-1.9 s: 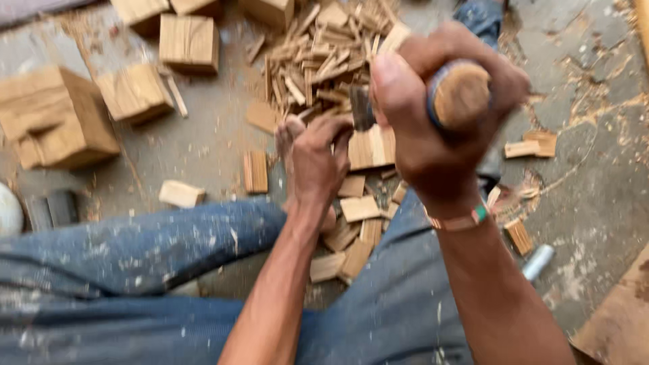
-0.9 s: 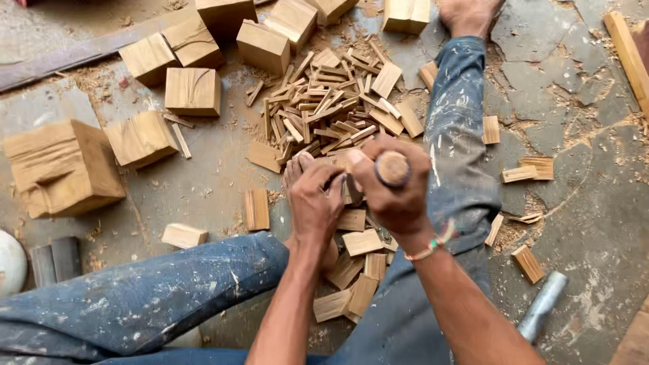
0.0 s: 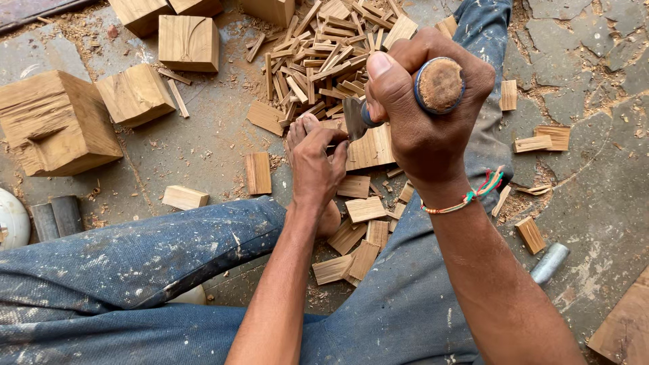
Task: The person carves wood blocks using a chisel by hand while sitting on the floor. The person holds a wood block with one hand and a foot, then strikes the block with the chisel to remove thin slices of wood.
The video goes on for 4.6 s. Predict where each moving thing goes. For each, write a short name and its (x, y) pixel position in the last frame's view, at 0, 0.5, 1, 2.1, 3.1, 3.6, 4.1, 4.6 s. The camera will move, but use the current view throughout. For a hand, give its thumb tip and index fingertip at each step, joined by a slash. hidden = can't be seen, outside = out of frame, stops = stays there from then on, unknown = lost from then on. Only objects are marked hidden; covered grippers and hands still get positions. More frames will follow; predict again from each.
wide chisel with wooden handle and blue collar: (373, 112) (398, 111) (369, 119) (454, 202) (450, 154) (396, 128) (403, 125) (408, 124)
right hand: (379, 60)/(393, 93) (388, 77)/(409, 78) (352, 93)/(360, 95) (528, 171)/(524, 190) (514, 116)/(514, 144) (400, 69)/(413, 106) (389, 82)/(402, 112) (403, 90)/(410, 109)

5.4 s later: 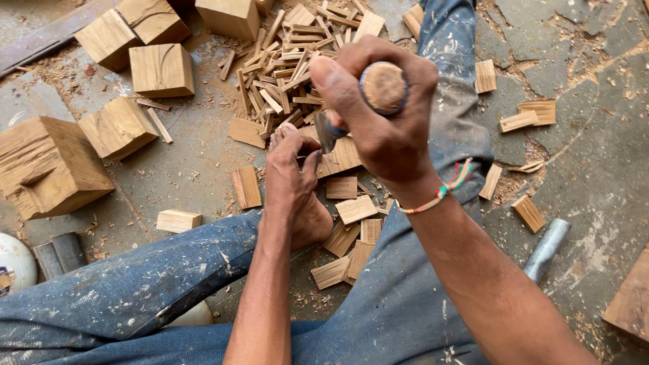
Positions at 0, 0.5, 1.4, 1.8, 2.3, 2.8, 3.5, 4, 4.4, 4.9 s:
wide chisel with wooden handle and blue collar: (339, 123) (342, 138) (453, 219) (456, 221) (467, 225) (532, 249) (512, 240) (497, 235) (494, 227) (491, 222)
small thin wood piece: (312, 155) (313, 150) (272, 100) hidden hidden hidden hidden hidden hidden hidden
pale rectangular wood tile: (356, 209) (356, 209) (356, 209) (356, 209) (356, 209) (364, 211) (369, 216) (372, 220) (361, 183) (340, 164)
brown rectangular wood tile: (342, 188) (342, 188) (342, 188) (342, 188) (342, 188) (342, 188) (356, 186) (352, 192) stops
thin wood strip: (353, 136) (353, 136) (353, 136) (369, 145) hidden hidden hidden hidden hidden hidden
left hand: (319, 152)/(316, 148) (315, 146)/(313, 143) (292, 111)/(276, 105) (385, 152)/(385, 145) (332, 113)/(334, 108) (353, 236)/(347, 203) (373, 223)/(354, 198) (360, 227)/(362, 224) (358, 189)/(356, 182) (336, 168)/(328, 159)
right hand: (328, 62)/(344, 99) (346, 93)/(358, 90) (527, 177)/(522, 203) (527, 175)/(520, 201) (533, 178)/(526, 205) (548, 178)/(558, 197) (527, 168)/(531, 187) (513, 163)/(514, 179) (506, 157)/(504, 170) (515, 140)/(514, 158)

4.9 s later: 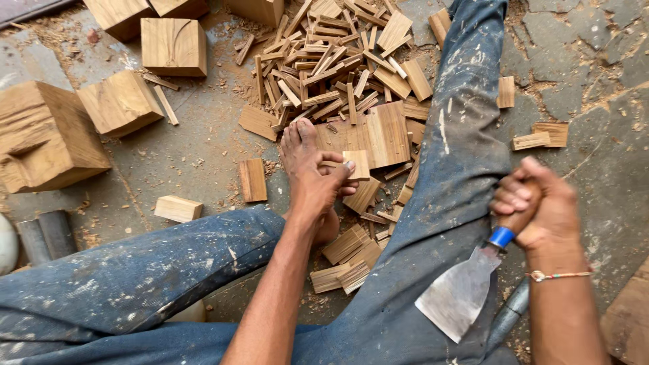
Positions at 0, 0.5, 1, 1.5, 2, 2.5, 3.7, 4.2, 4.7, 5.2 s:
wide chisel with wooden handle and blue collar: (501, 238) (431, 132) (426, 153) (430, 150) (407, 154) (423, 154) (435, 151) (430, 152) (428, 153) (424, 155)
pale rectangular wood tile: (355, 164) (351, 168) (350, 161) (356, 165) (344, 160) (354, 164) (340, 150) (346, 148) (342, 153) (328, 146)
left hand: (350, 168)/(341, 158) (346, 163)/(340, 156) (342, 154)/(338, 153) (348, 152)/(343, 154) (342, 151)/(333, 153) (343, 150)/(334, 151) (326, 156)/(323, 133) (338, 159)/(335, 142) (335, 155)/(327, 133) (335, 150)/(334, 140)
right hand: (535, 159)/(531, 177) (445, 102)/(438, 122) (395, 131)/(406, 150) (393, 126)/(404, 147) (391, 127)/(404, 136) (384, 129)/(395, 151) (441, 118)/(444, 144) (437, 118)/(440, 143) (440, 119)/(442, 144) (436, 123)/(438, 146)

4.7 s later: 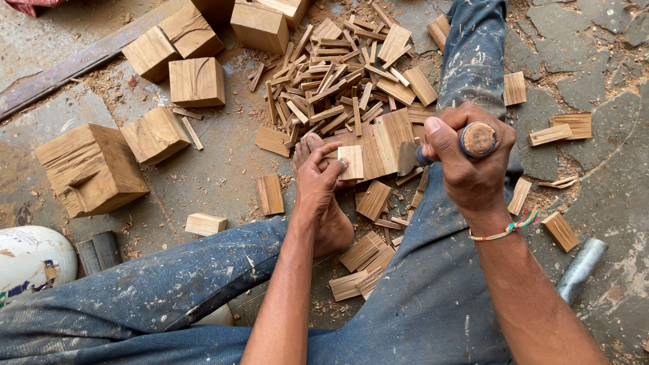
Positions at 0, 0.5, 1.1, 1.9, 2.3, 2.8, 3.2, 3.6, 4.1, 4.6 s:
wide chisel with wooden handle and blue collar: (424, 154) (420, 157) (422, 155) (431, 153) (421, 153) (405, 149) (372, 150) (367, 154) (366, 154) (373, 147)
pale rectangular wood tile: (351, 162) (336, 157) (347, 160) (349, 157) (353, 162) stops
left hand: (345, 165)/(337, 145) (344, 160)/(343, 151) (341, 157)/(341, 151) (339, 150)/(341, 140) (351, 159)/(354, 154) (356, 170)/(355, 161) stops
right hand: (431, 121)/(436, 144) (428, 125)/(433, 146) (426, 121)/(432, 145) (452, 118)/(459, 144) (435, 112)/(442, 136) (431, 96)/(439, 125) (375, 101)/(389, 128) (363, 105)/(381, 139) (355, 105)/(371, 130) (385, 94)/(394, 106)

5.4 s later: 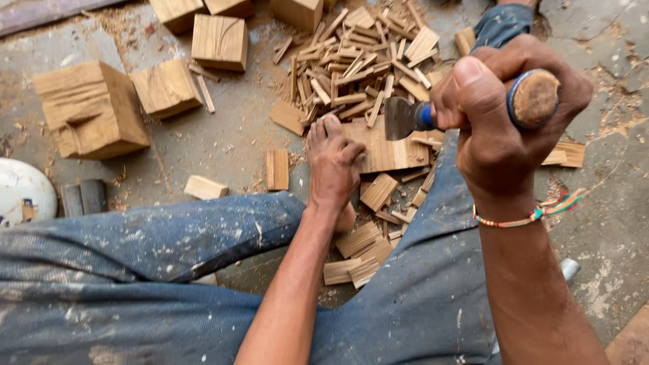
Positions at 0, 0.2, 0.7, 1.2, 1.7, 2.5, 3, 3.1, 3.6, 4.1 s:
wide chisel with wooden handle and blue collar: (426, 116) (414, 117) (393, 127) (408, 124) (408, 133) (396, 132) (393, 132) (393, 134) (397, 124) (390, 133)
right hand: (477, 63)/(487, 103) (449, 63)/(460, 108) (408, 78)/(417, 116) (418, 91)/(447, 86) (402, 118)/(415, 131) (404, 94)/(415, 127) (400, 92)/(410, 126) (398, 91)/(410, 124) (397, 98)/(431, 91) (378, 97)/(394, 115)

